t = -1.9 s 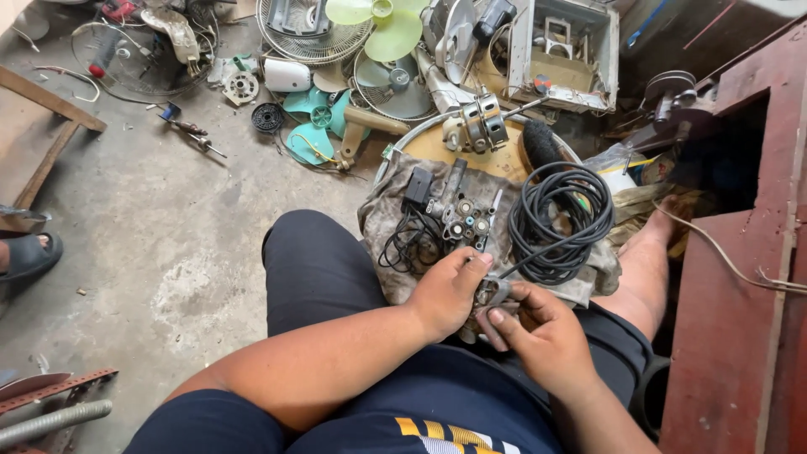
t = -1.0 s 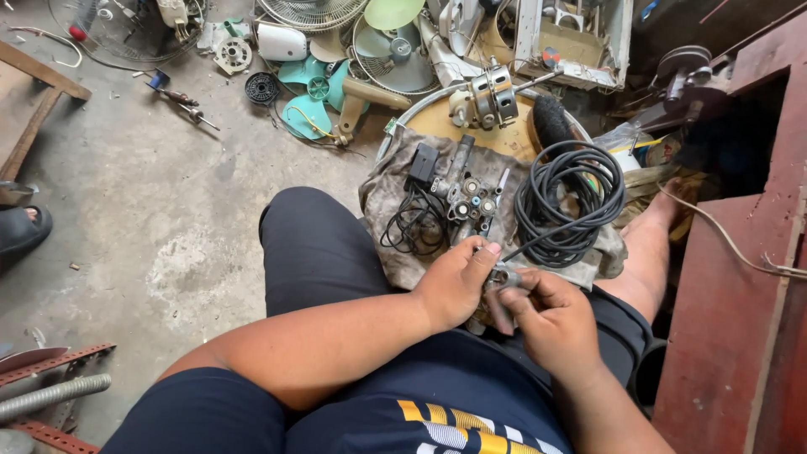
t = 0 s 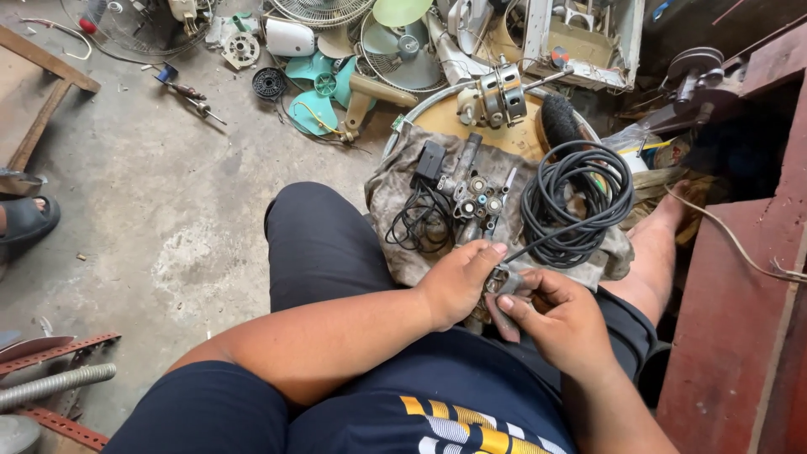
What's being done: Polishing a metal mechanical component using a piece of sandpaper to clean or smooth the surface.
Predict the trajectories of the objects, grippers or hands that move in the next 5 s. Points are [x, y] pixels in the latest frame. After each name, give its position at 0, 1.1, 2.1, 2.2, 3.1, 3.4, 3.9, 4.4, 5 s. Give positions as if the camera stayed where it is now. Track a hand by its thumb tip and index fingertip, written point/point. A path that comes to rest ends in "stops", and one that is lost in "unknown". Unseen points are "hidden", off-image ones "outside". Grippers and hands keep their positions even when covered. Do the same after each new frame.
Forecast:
folded reddish-brown sandpaper: [503, 317] [512, 293] [507, 311] [513, 294] [505, 313] [522, 295] [502, 314] [554, 268] [568, 295]
left hand: [502, 244]/[502, 267] [500, 236]/[496, 249] [496, 241]/[496, 260] [503, 236]/[502, 253] [500, 242]/[499, 259] [517, 258]/[511, 266] [503, 243]/[500, 262] [495, 219]/[499, 231] [529, 312]/[506, 243]
right hand: [504, 301]/[506, 295] [527, 271]/[514, 278] [507, 291]/[512, 289] [523, 273]/[515, 286] [506, 297]/[519, 296] [532, 279]/[525, 314] [505, 302]/[518, 290] [568, 265]/[554, 277] [555, 296]/[568, 291]

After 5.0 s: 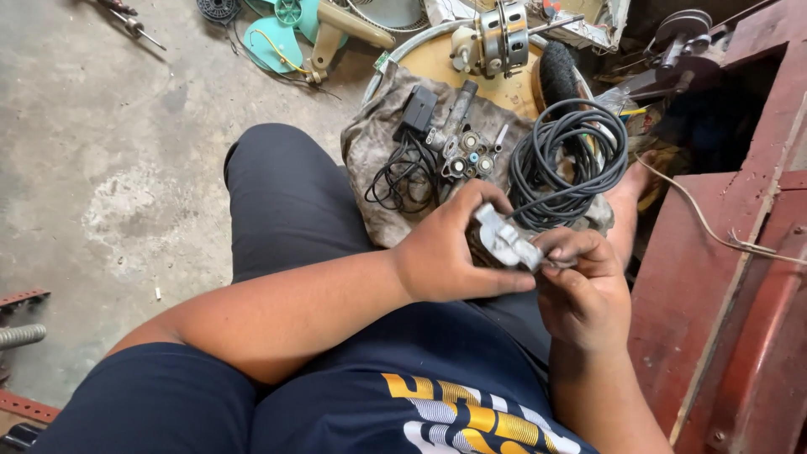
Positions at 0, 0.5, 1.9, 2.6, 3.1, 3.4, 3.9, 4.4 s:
silver cast metal component: [504, 240] [517, 262] [523, 282] [503, 237] [474, 230] [468, 223] [473, 228] [484, 234]
folded reddish-brown sandpaper: [560, 262] [582, 286] [523, 311] [503, 275] [489, 272] [483, 284] [504, 264] [507, 278]
left hand: [528, 282]/[504, 206] [542, 305]/[525, 232] [574, 289]/[538, 242] [503, 201]/[505, 189] [473, 196]/[468, 181] [500, 227]/[472, 192] [505, 227]/[471, 195] [519, 256]/[477, 198]
right hand: [546, 263]/[560, 259] [561, 290]/[578, 280] [528, 304]/[541, 273] [500, 268]/[511, 238] [487, 263]/[490, 241] [483, 275]/[486, 256] [495, 254]/[489, 258] [490, 277]/[496, 263]

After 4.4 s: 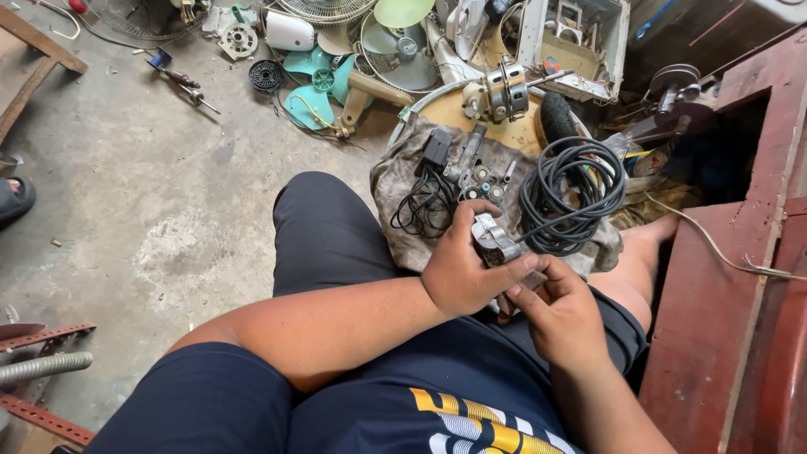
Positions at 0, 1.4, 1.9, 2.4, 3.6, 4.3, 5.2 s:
silver cast metal component: [497, 245] [497, 252] [495, 249] [500, 249] [504, 245] [497, 244] [534, 239]
folded reddish-brown sandpaper: [521, 288] [497, 291] [508, 285] [508, 282] [516, 276] [544, 267] [583, 254]
left hand: [528, 261]/[490, 216] [491, 229]/[499, 223] [474, 211]/[498, 223] [484, 210]/[502, 221] [484, 211]/[504, 218] [471, 201]/[488, 206] [544, 252]/[538, 216]
right hand: [505, 287]/[511, 275] [492, 281]/[494, 268] [486, 281]/[494, 271] [494, 273]/[497, 272] [511, 270]/[514, 262] [547, 257]/[544, 261] [579, 246]/[579, 238]

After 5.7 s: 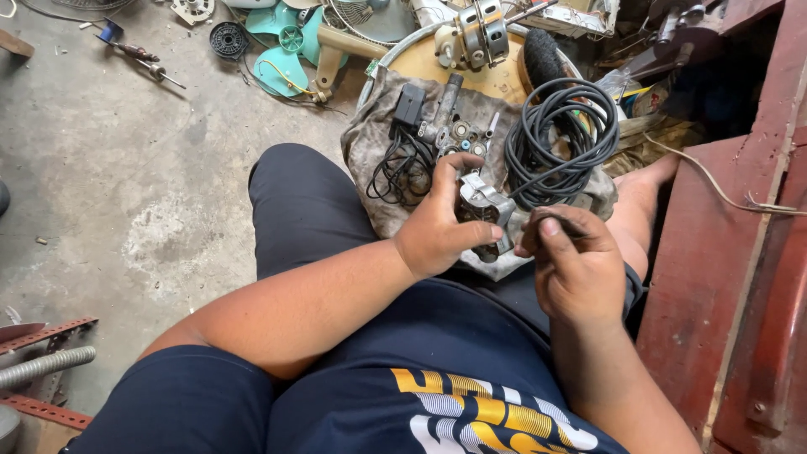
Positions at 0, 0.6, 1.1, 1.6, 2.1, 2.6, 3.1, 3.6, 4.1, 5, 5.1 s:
silver cast metal component: [487, 212] [483, 242] [480, 243] [488, 242] [486, 237] [490, 240] [484, 247] [492, 250] [498, 249] [489, 244] [488, 244]
folded reddish-brown sandpaper: [547, 227] [517, 237] [514, 245] [512, 236] [506, 244] [513, 233] [503, 243] [514, 234] [518, 250] [513, 245] [513, 233]
left hand: [495, 228]/[474, 164] [487, 190]/[493, 200] [488, 190]/[487, 202] [483, 191]/[496, 210] [476, 187]/[489, 203] [482, 193]/[492, 204] [479, 192]/[488, 207] [482, 188]/[491, 202] [487, 192]/[494, 206] [477, 186]/[488, 202] [480, 186]/[489, 206]
right hand: [546, 225]/[547, 213] [506, 238]/[518, 216] [503, 243]/[509, 227] [499, 238]/[516, 198] [498, 234]/[489, 193] [511, 225]/[491, 202] [503, 237]/[487, 203] [513, 225]/[496, 197] [508, 242]/[503, 203] [500, 242]/[495, 201] [504, 228]/[494, 204]

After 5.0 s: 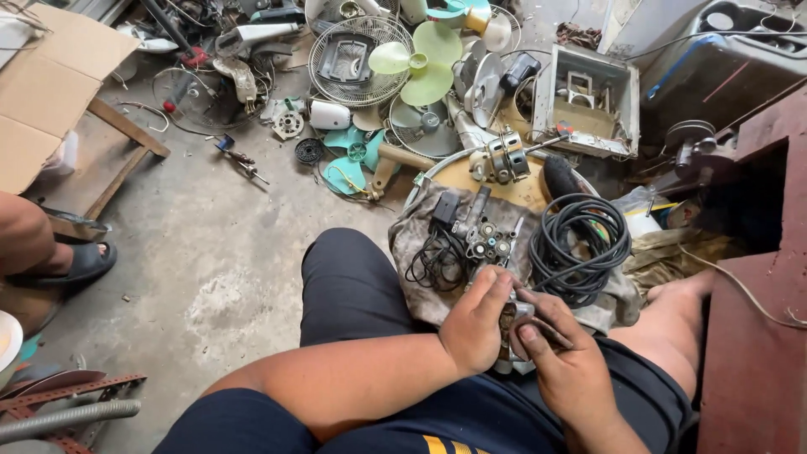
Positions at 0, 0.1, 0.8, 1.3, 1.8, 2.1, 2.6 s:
silver cast metal component: [514, 328] [513, 328] [518, 326] [524, 326] [513, 333] [504, 330] [497, 334]
folded reddish-brown sandpaper: [537, 332] [537, 321] [545, 318] [559, 319] [538, 336] [533, 331] [528, 328]
left hand: [503, 275]/[514, 291] [505, 275]/[515, 295] [508, 280]/[517, 299] [520, 280]/[518, 295] [510, 283]/[509, 305] [501, 283]/[503, 301] [497, 281]/[505, 298]
right hand: [524, 327]/[521, 291] [528, 315]/[520, 294] [538, 306]/[523, 307] [549, 310]/[549, 311] [525, 331]/[548, 337] [522, 326]/[543, 332] [524, 325]/[539, 319]

